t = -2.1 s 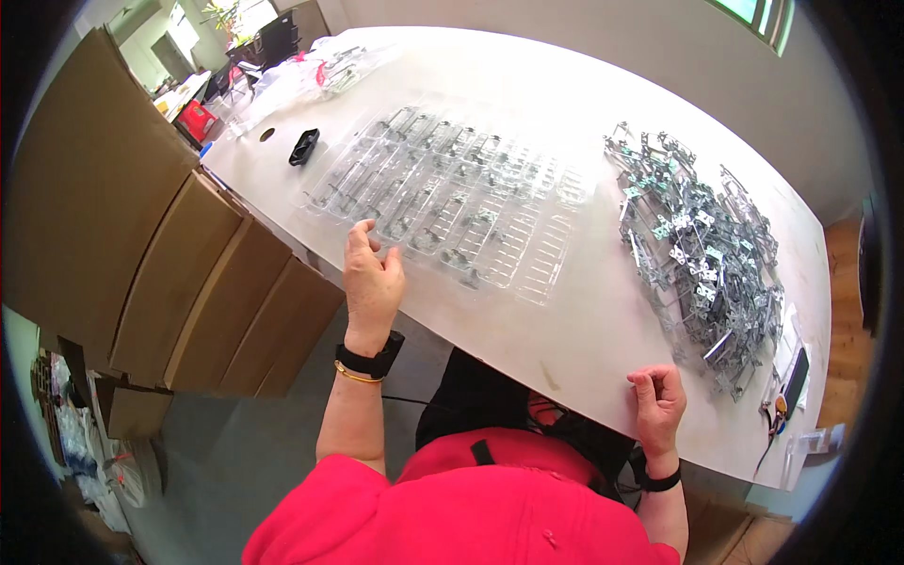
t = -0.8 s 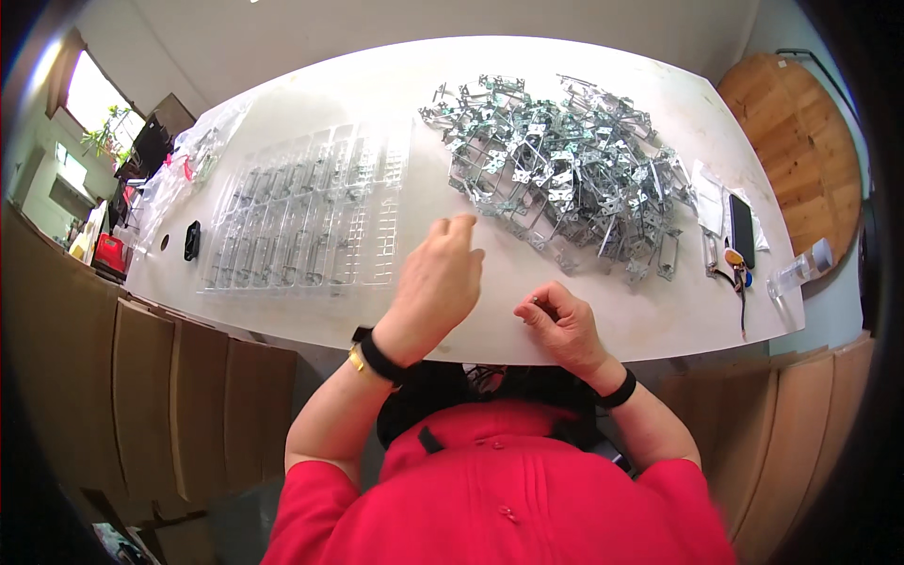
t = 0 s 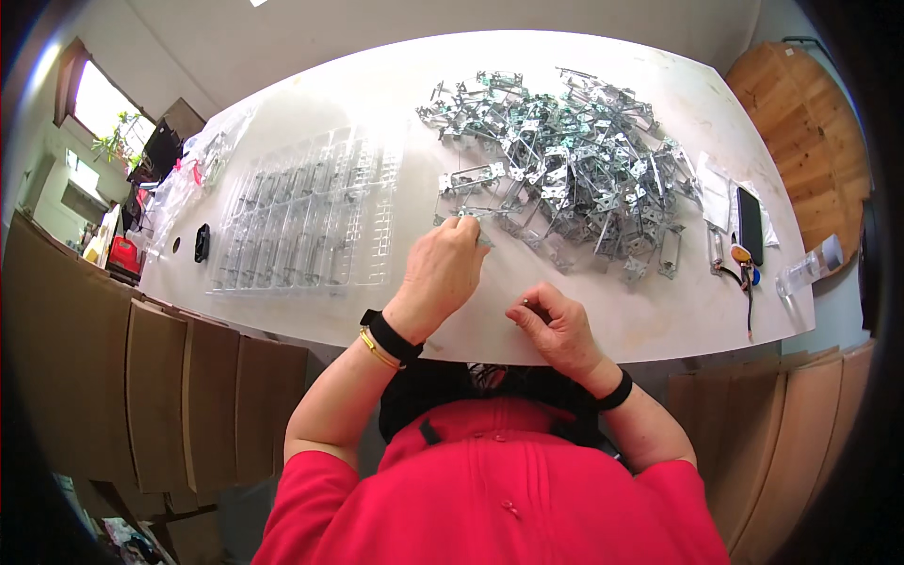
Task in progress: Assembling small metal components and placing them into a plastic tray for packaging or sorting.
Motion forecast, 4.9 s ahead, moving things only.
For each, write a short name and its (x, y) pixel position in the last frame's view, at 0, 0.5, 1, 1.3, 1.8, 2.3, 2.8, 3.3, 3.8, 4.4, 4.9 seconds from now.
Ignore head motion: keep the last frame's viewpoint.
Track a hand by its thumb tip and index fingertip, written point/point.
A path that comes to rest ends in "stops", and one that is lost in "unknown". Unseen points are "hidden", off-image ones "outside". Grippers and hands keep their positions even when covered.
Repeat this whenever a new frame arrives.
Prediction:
metal wire bracket with end plates: (477, 215) (463, 213) (462, 237) (488, 262) (509, 237) stops
metal wire bracket with end plates: hidden hidden (465, 281) (465, 281) (465, 281) (461, 279) (456, 305) (421, 328) (463, 297) (466, 300) (472, 299)
small thin metal pin tool: hidden hidden (520, 321) (544, 305) (540, 308) (534, 305) (533, 305) (529, 305) (532, 290) (533, 295) (532, 284)
left hand: (480, 249)/(470, 241) (449, 198)/(448, 209) (432, 222)/(436, 238) (460, 244)/(463, 261) (466, 268)/(444, 243) (461, 295)/(445, 297) (450, 309)/(440, 290) (481, 314)/(489, 294) (447, 284)/(441, 289) (449, 306)/(445, 284) (451, 303)/(454, 294)
right hand: (508, 313)/(523, 309) (509, 314)/(525, 312) (515, 311)/(527, 312) (554, 288)/(556, 291) (546, 290)/(549, 293) (537, 295)/(534, 291) (536, 294)/(530, 289) (532, 295)/(526, 288) (545, 285)/(538, 273) (539, 295)/(537, 285) (529, 286)/(530, 276)

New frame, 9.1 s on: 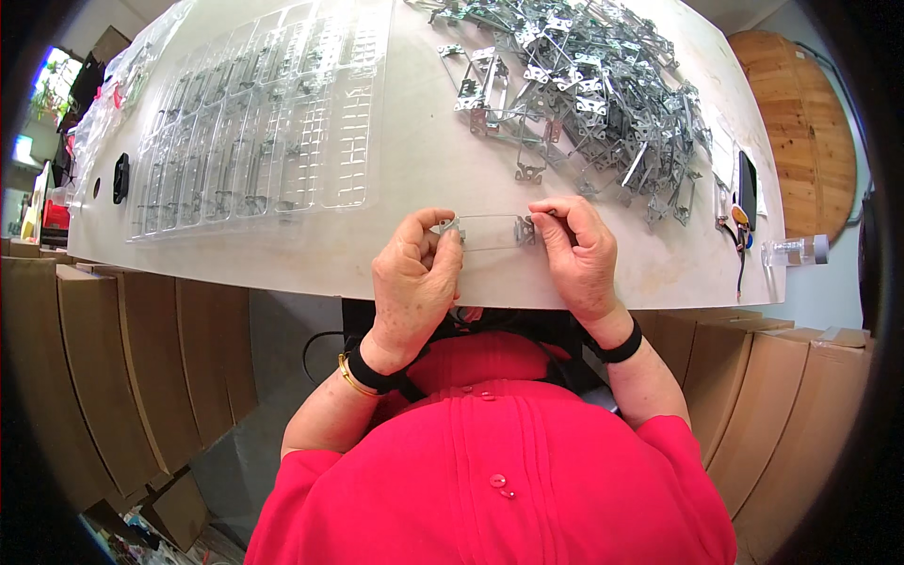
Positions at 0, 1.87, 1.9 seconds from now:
left hand: (453, 234)/(450, 218) (441, 224)/(425, 206) (441, 224)/(424, 206)

